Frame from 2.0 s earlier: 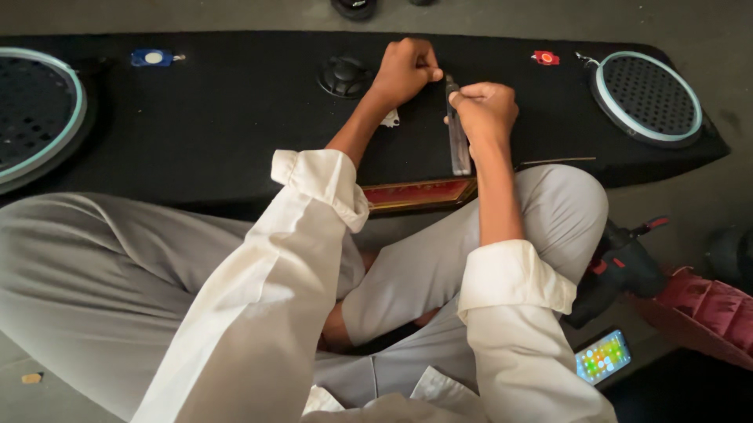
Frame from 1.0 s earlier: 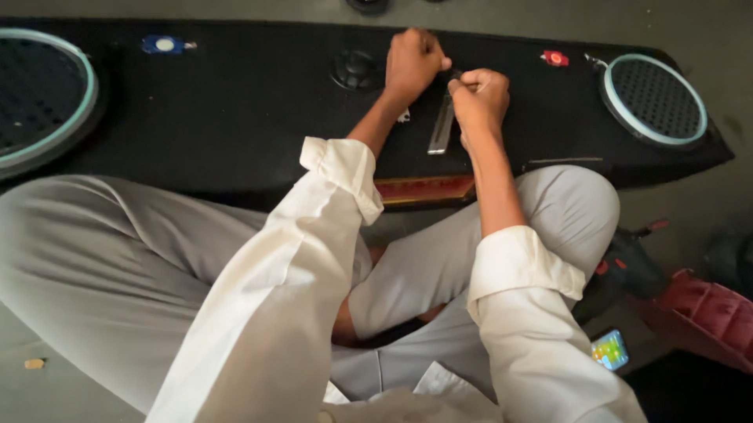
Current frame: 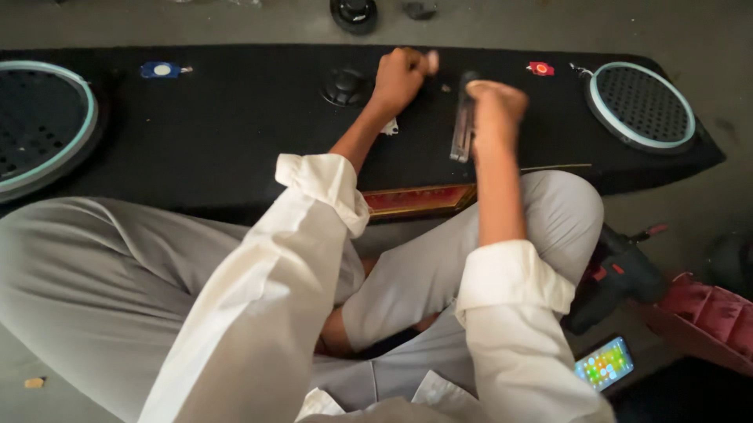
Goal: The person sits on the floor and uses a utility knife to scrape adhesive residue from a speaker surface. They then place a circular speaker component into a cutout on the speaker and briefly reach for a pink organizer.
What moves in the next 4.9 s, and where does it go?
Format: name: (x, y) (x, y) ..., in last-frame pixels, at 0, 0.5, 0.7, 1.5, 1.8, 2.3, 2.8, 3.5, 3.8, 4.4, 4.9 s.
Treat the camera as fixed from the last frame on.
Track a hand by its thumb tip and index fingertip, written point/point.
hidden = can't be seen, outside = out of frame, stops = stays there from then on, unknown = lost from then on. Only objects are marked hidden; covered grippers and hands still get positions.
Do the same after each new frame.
metal utility knife: (464, 120) (502, 112) (497, 108) (456, 98) (450, 94) (445, 91) (444, 83) (442, 86) (439, 82) (436, 75) (440, 84)
left hand: (437, 49)/(429, 64) (450, 104)/(453, 90) (444, 102)/(439, 93) (427, 88)/(426, 90) (432, 80)/(432, 82) (432, 79)/(428, 86) (432, 67)/(429, 74) (427, 68)/(422, 77) (426, 67)/(425, 75) (428, 56)/(424, 73) (423, 54)/(419, 72)
right hand: (475, 83)/(475, 82) (533, 80)/(527, 82) (527, 82)/(520, 82) (455, 98)/(459, 88) (449, 98)/(452, 87) (445, 96)/(448, 92) (445, 97)/(448, 86) (446, 93)/(448, 87) (437, 99)/(444, 89) (436, 99)/(444, 81) (445, 96)/(451, 88)

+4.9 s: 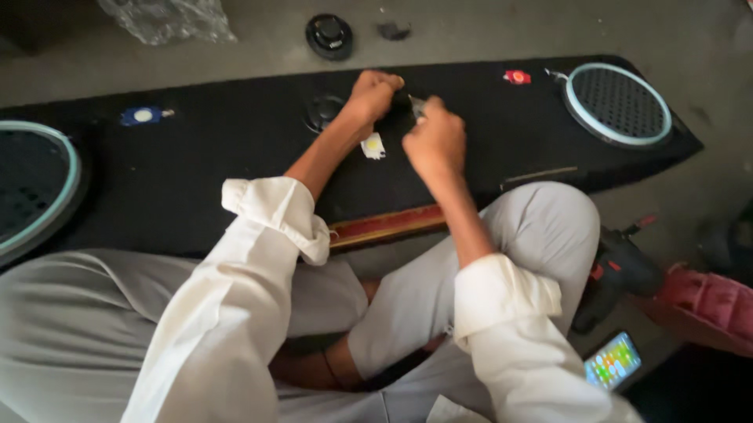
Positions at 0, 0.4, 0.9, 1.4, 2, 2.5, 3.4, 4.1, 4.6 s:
metal utility knife: (419, 110) (446, 151) (447, 153) (429, 124) (415, 118) (408, 112) (445, 107) (519, 130) (511, 131)
left hand: (401, 82)/(399, 99) (404, 76)/(386, 85) (399, 134)/(411, 113) (401, 114)/(395, 125) (398, 97)/(397, 117) (399, 94)/(401, 111) (310, 45)/(306, 51) (432, 118)/(423, 111) (429, 118)/(421, 112)
right hand: (426, 121)/(430, 113) (455, 130)/(451, 122) (457, 133)/(456, 124) (429, 128)/(432, 119) (414, 125)/(420, 117) (406, 122)/(412, 115) (454, 110)/(458, 109) (517, 99)/(518, 98) (510, 96)/(511, 98)

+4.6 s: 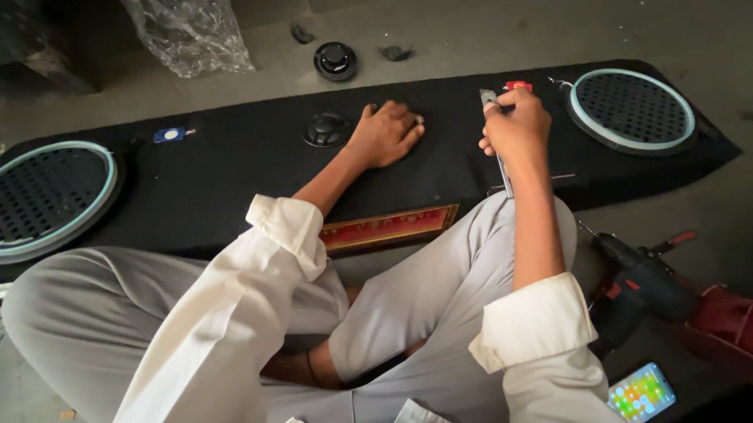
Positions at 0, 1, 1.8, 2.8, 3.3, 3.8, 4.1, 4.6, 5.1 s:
metal utility knife: (495, 139) (487, 142) (485, 140) (479, 145) (479, 141) (483, 143) stops
left hand: (417, 131)/(410, 125) (393, 112)/(395, 106) (417, 99)/(414, 93) (385, 110)/(388, 108) (382, 119)/(398, 111) (390, 132)/(388, 122) (407, 149)/(401, 147) (393, 144)/(397, 136) (398, 147)/(398, 131)
right hand: (490, 103)/(493, 105) (482, 106)/(487, 110) (480, 102)/(484, 112) (471, 106)/(476, 118) (477, 111)/(479, 116) (481, 109)/(482, 117) (477, 110)/(480, 115) stops

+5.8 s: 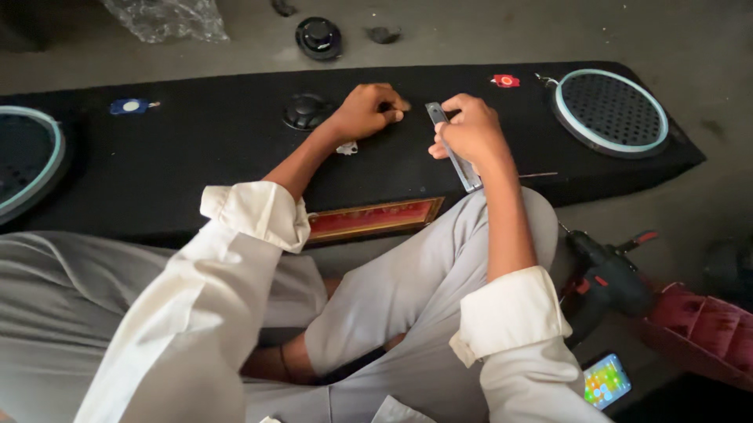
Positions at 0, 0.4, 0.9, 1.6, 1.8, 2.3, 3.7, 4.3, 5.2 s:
metal utility knife: (453, 147) (454, 148) (458, 139) (451, 139) (450, 140) (436, 127) (421, 120) (418, 119) (437, 113)
left hand: (397, 115)/(400, 107) (376, 80)/(358, 83) (383, 107)/(375, 95) (399, 113)/(402, 108) (406, 122)/(407, 114) (406, 118)/(405, 111) (405, 113)/(403, 112) (403, 109)/(404, 108) (385, 105)/(385, 99)
right hand: (443, 128)/(443, 110) (443, 126)/(445, 110) (450, 118)/(450, 115) (448, 122)/(448, 115) (444, 123)/(445, 116) (433, 120)/(435, 115) (430, 126)/(426, 117) (427, 123)/(423, 112) (444, 111)/(445, 100)

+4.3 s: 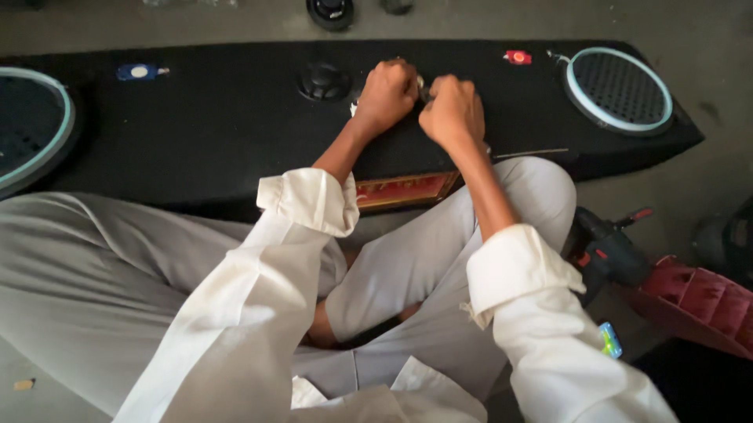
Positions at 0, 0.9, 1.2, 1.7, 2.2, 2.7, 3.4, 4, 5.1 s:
metal utility knife: (427, 95) (447, 89) (478, 90) (480, 85) (481, 82) (482, 82) (429, 94) (424, 95) (454, 37)
left hand: (411, 84)/(412, 83) (393, 79)/(394, 73) (413, 117)/(406, 110) (422, 106)/(414, 100) (429, 90)/(405, 63) (411, 80)/(397, 60) (394, 113)/(381, 87) (350, 170)/(338, 136) (350, 168)/(337, 134)
right hand: (436, 99)/(432, 88) (454, 87)/(455, 76) (481, 89)/(479, 87) (483, 86)/(483, 82) (483, 81)/(485, 79) (483, 80)/(485, 83) (439, 102)/(433, 88) (427, 86)/(428, 91) (406, 73)/(418, 76)

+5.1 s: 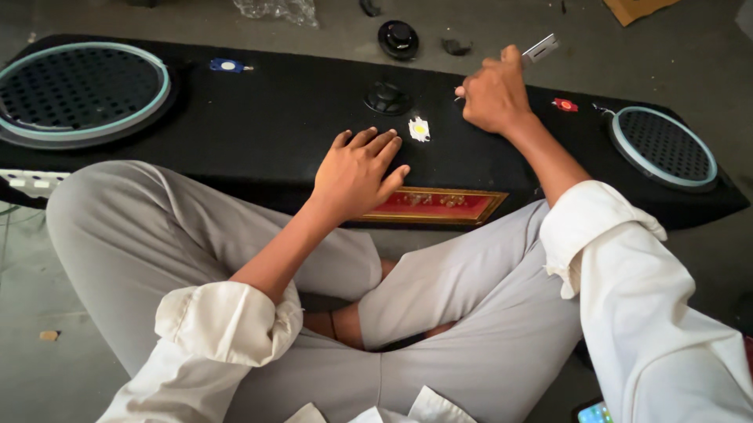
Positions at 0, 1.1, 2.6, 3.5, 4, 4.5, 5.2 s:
metal utility knife: (515, 66) (516, 96) (552, 100) (504, 133) (501, 135) (497, 128) (500, 135)
left hand: (404, 172)/(394, 139) (416, 193)/(393, 135) (476, 112)/(469, 93) (450, 102)/(457, 103) (463, 103)/(463, 99) (465, 99)/(461, 95) (468, 99)/(462, 94)
right hand: (463, 93)/(473, 98) (477, 74)/(483, 93) (527, 57)/(538, 61) (489, 102)/(487, 102) (481, 114)/(484, 115) stops

